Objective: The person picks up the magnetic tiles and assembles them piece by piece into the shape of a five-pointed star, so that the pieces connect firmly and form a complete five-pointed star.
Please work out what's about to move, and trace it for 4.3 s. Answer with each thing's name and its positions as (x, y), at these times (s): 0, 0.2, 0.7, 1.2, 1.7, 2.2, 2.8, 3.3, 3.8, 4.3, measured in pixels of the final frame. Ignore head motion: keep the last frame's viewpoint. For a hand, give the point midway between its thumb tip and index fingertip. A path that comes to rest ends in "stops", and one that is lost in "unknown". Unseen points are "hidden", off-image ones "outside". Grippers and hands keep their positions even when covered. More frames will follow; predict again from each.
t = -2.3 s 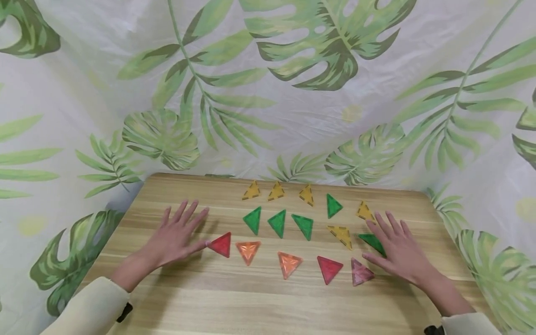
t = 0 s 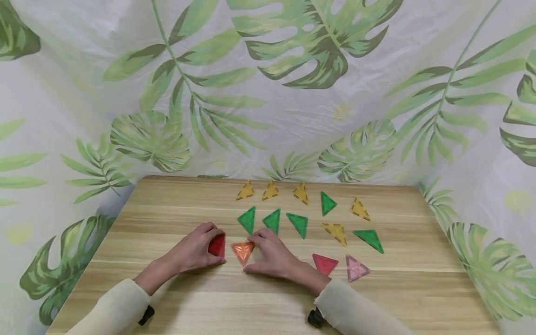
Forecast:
red triangular magnetic tile: (218, 246) (218, 246) (219, 247) (224, 251) (225, 253) (226, 253) (227, 253) (227, 252) (229, 252) (232, 253)
orange triangular magnetic tile: (243, 251) (243, 251) (244, 251) (245, 252) (241, 254) (241, 253) (243, 255) (240, 257) (240, 260) (242, 262)
left hand: (216, 246) (217, 246) (216, 248) (221, 253) (224, 254) stops
right hand: (237, 252) (235, 252) (234, 253) (236, 254) (234, 254) (250, 252) (270, 261) (270, 260) (270, 261) (264, 260)

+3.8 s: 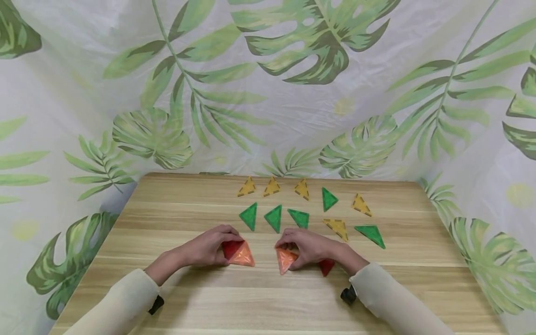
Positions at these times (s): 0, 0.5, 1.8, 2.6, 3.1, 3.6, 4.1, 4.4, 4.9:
red triangular magnetic tile: (231, 248) (234, 249) (240, 250) (241, 250) (243, 247) (250, 241) (253, 241) (255, 245) (258, 246)
orange triangular magnetic tile: (242, 256) (244, 258) (248, 260) (249, 259) (248, 259) (250, 258) (250, 258) (251, 262) (252, 262)
orange triangular magnetic tile: (286, 259) (279, 258) (264, 258) (262, 258) (259, 259) (259, 261) (262, 265) (263, 272) (263, 277)
red triangular magnetic tile: (326, 266) (326, 266) (326, 266) (326, 266) (319, 261) (319, 260) (321, 261) (320, 263) (309, 260)
left hand: (227, 250) (229, 250) (231, 250) (234, 255) (234, 257) (241, 254) (243, 256) (245, 260) (249, 262)
right hand: (272, 257) (265, 256) (251, 256) (290, 254) (308, 259) (309, 261) (307, 262) (305, 262) (293, 258)

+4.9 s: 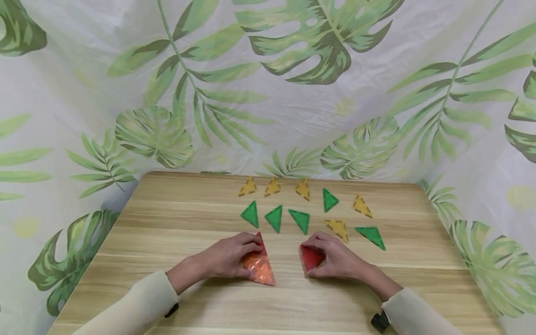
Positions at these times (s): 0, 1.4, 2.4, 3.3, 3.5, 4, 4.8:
red triangular magnetic tile: (311, 258) (279, 246) (276, 247) stops
right hand: (294, 258) (266, 247) (274, 248) (321, 256) (330, 257) (337, 265) (330, 266)

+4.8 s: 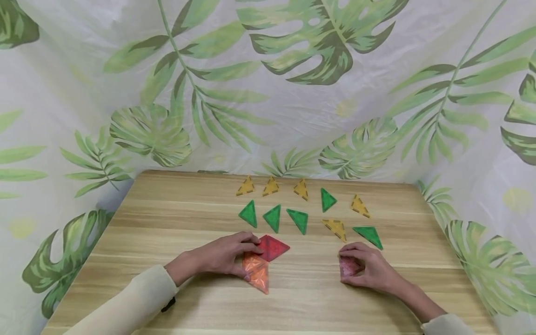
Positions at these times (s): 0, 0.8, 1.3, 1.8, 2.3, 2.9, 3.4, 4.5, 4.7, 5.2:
red triangular magnetic tile: (262, 248) (264, 248) (264, 248) (264, 248) (263, 248) (256, 247) (234, 246) (190, 238) (183, 237) (172, 236)
orange triangular magnetic tile: (252, 263) (253, 263) (253, 263) (253, 263) (252, 263) (245, 264) (223, 263) (175, 253) (168, 252) (156, 251)
orange triangular magnetic tile: (260, 278) (262, 279) (262, 279) (262, 279) (260, 279) (252, 279) (227, 278) (178, 268) (171, 267) (159, 266)
red triangular magnetic tile: (276, 248) (276, 248) (276, 247) (275, 246) (273, 246) (266, 247) (243, 246) (199, 239) (193, 238) (183, 236)
pink triangular magnetic tile: (348, 267) (306, 272) (287, 274) (280, 278) (276, 278) (267, 277) (243, 276) (195, 268) (187, 267) (175, 265)
left hand: (247, 264) (247, 264) (247, 264) (247, 264) (247, 263) (239, 261) (217, 259) (170, 250) (163, 250) (152, 248)
right hand: (328, 266) (287, 272) (268, 275) (262, 277) (265, 269) (260, 264) (238, 263) (195, 252) (188, 252) (177, 251)

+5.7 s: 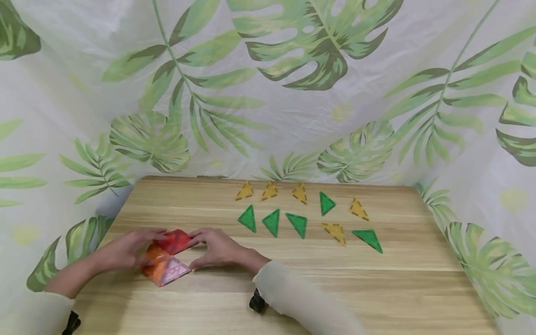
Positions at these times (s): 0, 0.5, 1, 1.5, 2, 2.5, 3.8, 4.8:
green triangular magnetic tile: (248, 219) (248, 219) (248, 219) (248, 219) (248, 219) (249, 220) (236, 224) (223, 239)
green triangular magnetic tile: (298, 223) (298, 223) (298, 223) (298, 223) (298, 223) (298, 224) (286, 230) (249, 237)
left hand: (156, 250) (186, 243) (217, 229) (233, 221) (239, 218) (245, 220) (231, 227) (219, 240)
right hand: (180, 254) (206, 240) (244, 233) (270, 226) (285, 226) (287, 228) (274, 233) (238, 242)

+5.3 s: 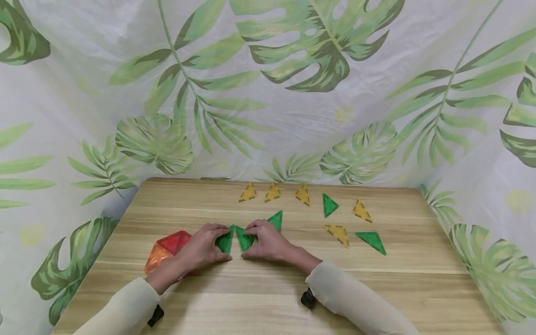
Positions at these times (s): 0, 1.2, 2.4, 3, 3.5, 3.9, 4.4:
left hand: (222, 242) (223, 241) (236, 197) (243, 192) stops
right hand: (233, 243) (234, 242) (260, 197) stops

